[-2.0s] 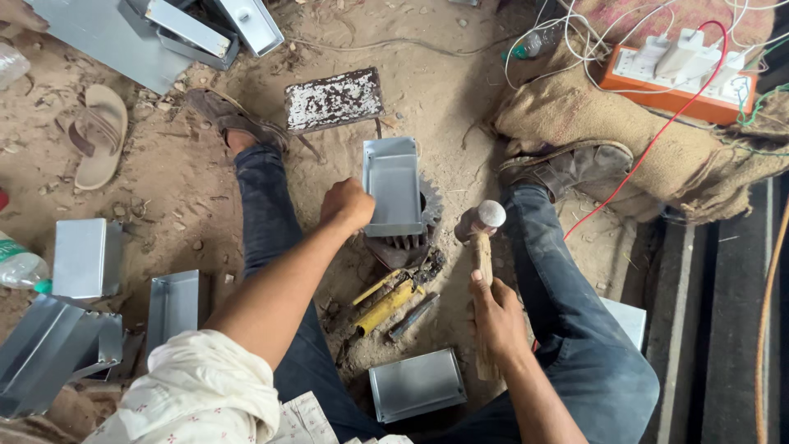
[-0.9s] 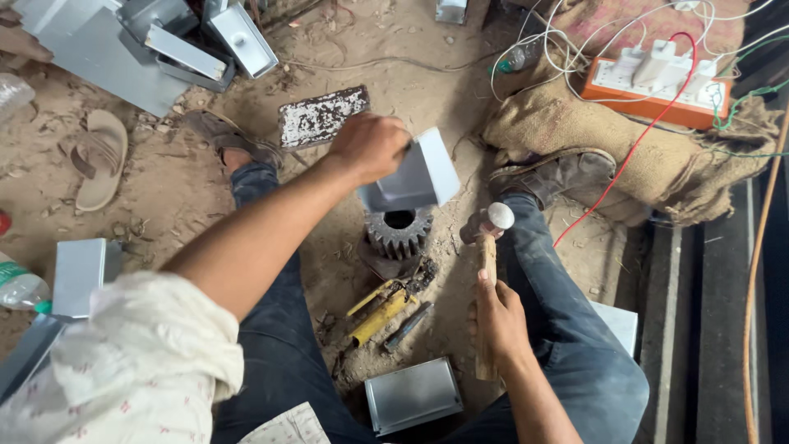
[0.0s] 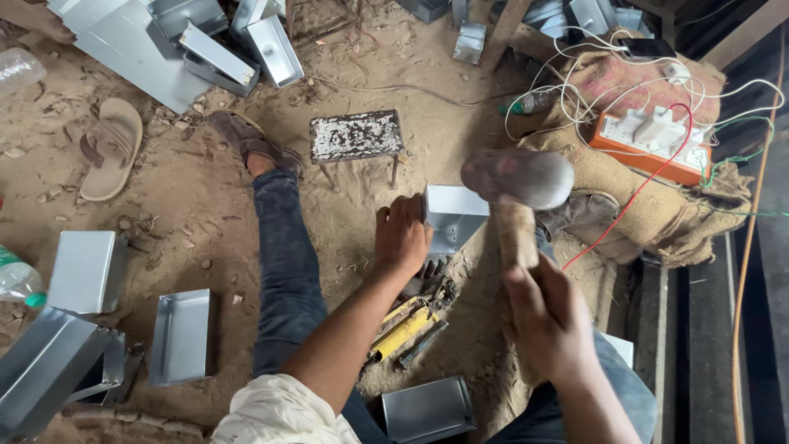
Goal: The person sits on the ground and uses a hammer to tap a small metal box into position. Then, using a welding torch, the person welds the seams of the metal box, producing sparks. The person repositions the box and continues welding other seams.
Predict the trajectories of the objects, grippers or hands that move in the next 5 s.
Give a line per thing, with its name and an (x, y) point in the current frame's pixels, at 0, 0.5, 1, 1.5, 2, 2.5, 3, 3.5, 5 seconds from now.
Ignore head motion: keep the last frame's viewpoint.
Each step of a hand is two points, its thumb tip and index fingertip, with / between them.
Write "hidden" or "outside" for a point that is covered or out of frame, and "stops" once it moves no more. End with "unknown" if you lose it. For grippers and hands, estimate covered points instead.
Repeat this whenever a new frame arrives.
small silver metal box: (452, 218) (450, 213) (449, 216) (461, 213) (424, 221) (416, 220) (427, 221) (428, 224) (437, 218)
wooden-handled hammer: (520, 247) (486, 205) (478, 201) (517, 241) (547, 327) (471, 330) (438, 275) (431, 273) (525, 255)
left hand: (428, 221)/(417, 202) (432, 223)/(420, 199) (431, 227)/(419, 199) (436, 224)/(427, 197) (436, 213)/(444, 195) (459, 196)/(434, 214) (465, 199)/(442, 217) (462, 200)/(439, 212) (464, 196)/(444, 219)
right hand: (514, 273)/(504, 278) (484, 225)/(485, 246) (474, 212)/(469, 215) (515, 254)/(515, 275) (538, 330)/(528, 343) (465, 355)/(475, 320) (432, 304)/(441, 271) (422, 300)/(429, 276) (514, 253)/(508, 274)

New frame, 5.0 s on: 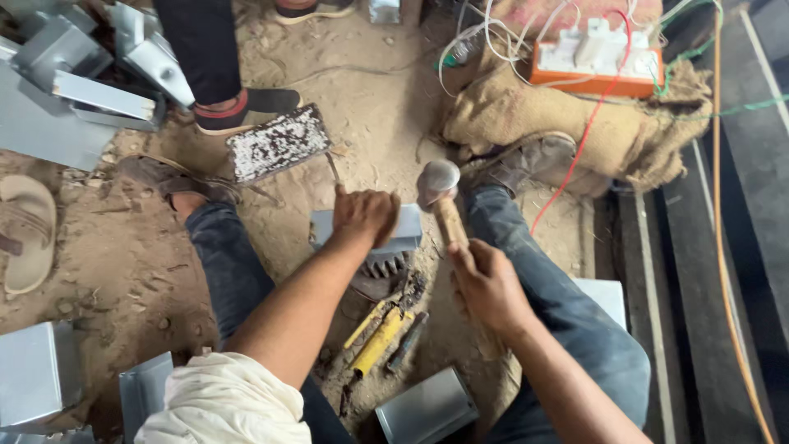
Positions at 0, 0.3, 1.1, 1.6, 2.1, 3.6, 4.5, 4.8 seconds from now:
small silver metal box: (366, 229) (364, 229) (354, 230) (354, 224) (365, 199) (364, 231) stops
wooden-handled hammer: (460, 247) (457, 244) (462, 294) stops
yellow and black welding torch with electrode: hidden hidden hidden hidden outside hidden (787, 416) (630, 368)
left hand: (394, 193)/(385, 222) (395, 194)/(382, 221) (392, 208)/(372, 196) (409, 240)/(383, 199) (395, 226)/(377, 163) (398, 328)/(377, 276) outside outside
right hand: (451, 245)/(454, 267) (452, 241)/(457, 264) (459, 308)/(467, 296) (632, 395)/(625, 375) outside unknown

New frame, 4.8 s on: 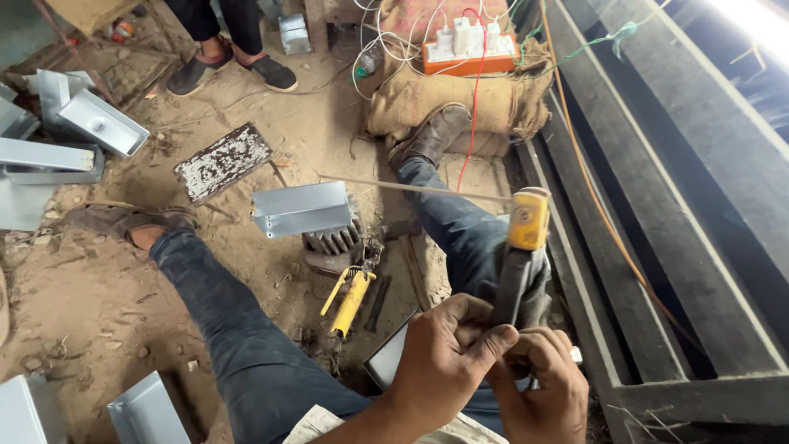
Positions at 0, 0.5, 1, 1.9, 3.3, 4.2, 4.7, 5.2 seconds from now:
small silver metal box: (301, 208) (301, 208) (301, 208) (279, 214) stops
yellow and black welding torch with electrode: (523, 247) (527, 263) (497, 279) (521, 271) (493, 266) (485, 261) (485, 270) (485, 275)
left hand: (515, 331)/(503, 326) (506, 359)/(495, 342) (472, 370)/(461, 346) (339, 228)/(291, 191) (331, 223)/(285, 184) (332, 224)/(287, 184) stops
right hand: (492, 359)/(505, 344) (526, 333)/(521, 291) (490, 342)/(497, 293) (490, 319)/(504, 281) (457, 308)/(477, 265) (450, 303)/(469, 268) (453, 311)/(470, 270) (452, 315)/(470, 274)

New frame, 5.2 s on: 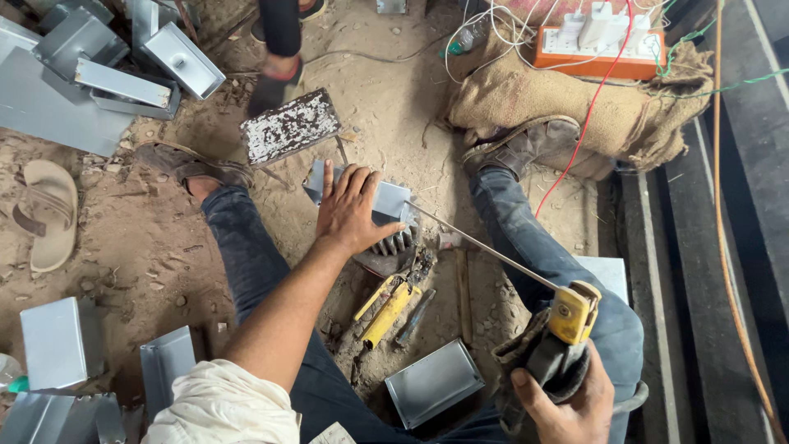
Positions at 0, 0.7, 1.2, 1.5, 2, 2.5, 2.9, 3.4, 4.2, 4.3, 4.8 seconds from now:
yellow and black welding torch with electrode: (565, 337) (564, 338) (563, 340) (563, 340) (573, 344) (562, 342) (561, 343) (594, 310) (571, 354) (572, 353) (562, 351)
right hand: (519, 372)/(548, 330) (517, 373)/(546, 331) (517, 373)/(546, 332) (516, 373)/(545, 332) (520, 370)/(550, 331) (513, 373)/(542, 332) (513, 374)/(542, 333) (562, 342)/(549, 326) (521, 391)/(558, 337) (520, 385)/(555, 333) (518, 383)/(546, 335)

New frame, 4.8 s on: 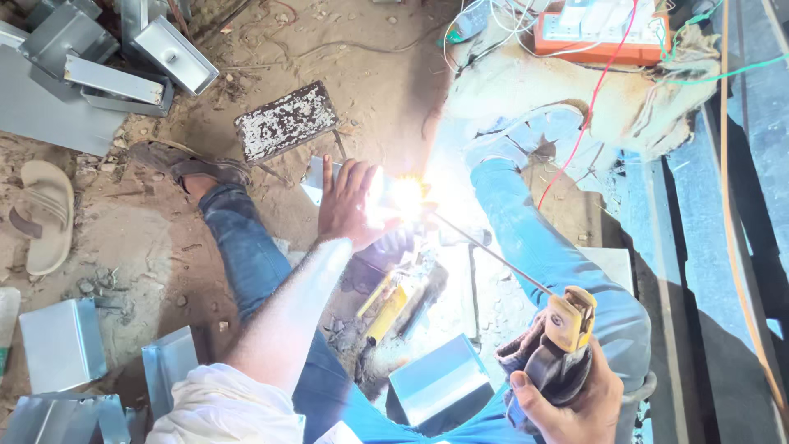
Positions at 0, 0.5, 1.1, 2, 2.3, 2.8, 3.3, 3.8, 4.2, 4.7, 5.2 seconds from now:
small silver metal box: (356, 190) (353, 191) (354, 191) (352, 192) (354, 194) (367, 206) stops
yellow and black welding torch with electrode: (562, 342) (578, 345) (568, 339) (590, 342) (595, 346) (607, 352) (592, 348) (594, 349) (593, 349) (591, 351) (611, 347)
left hand: (400, 221)/(373, 165) (401, 220)/(374, 168) (401, 223)/(372, 165) (400, 223)/(373, 169) (401, 227)/(375, 171) (401, 228)/(374, 169) (380, 258)/(368, 219) (380, 270)/(366, 231) (377, 273)/(364, 231) (379, 272)/(360, 237) (377, 279)/(359, 240)
right hand: (519, 375)/(545, 325) (523, 367)/(558, 321) (522, 370)/(552, 323) (537, 370)/(570, 322) (542, 378)/(572, 332) (556, 388)/(582, 343) (547, 386)/(571, 344) (550, 385)/(581, 333) (545, 387)/(570, 339) (547, 387)/(568, 340) (556, 382)/(583, 333)

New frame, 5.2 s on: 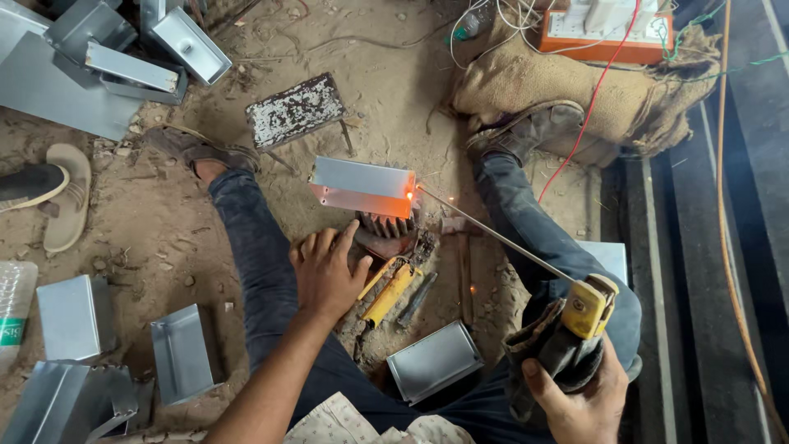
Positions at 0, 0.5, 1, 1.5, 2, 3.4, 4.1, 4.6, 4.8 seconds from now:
left hand: (367, 260)/(352, 221) (368, 262)/(354, 224) (366, 267)/(352, 230) (366, 246)/(355, 224) (356, 199)/(364, 182) (349, 194)/(353, 195) stops

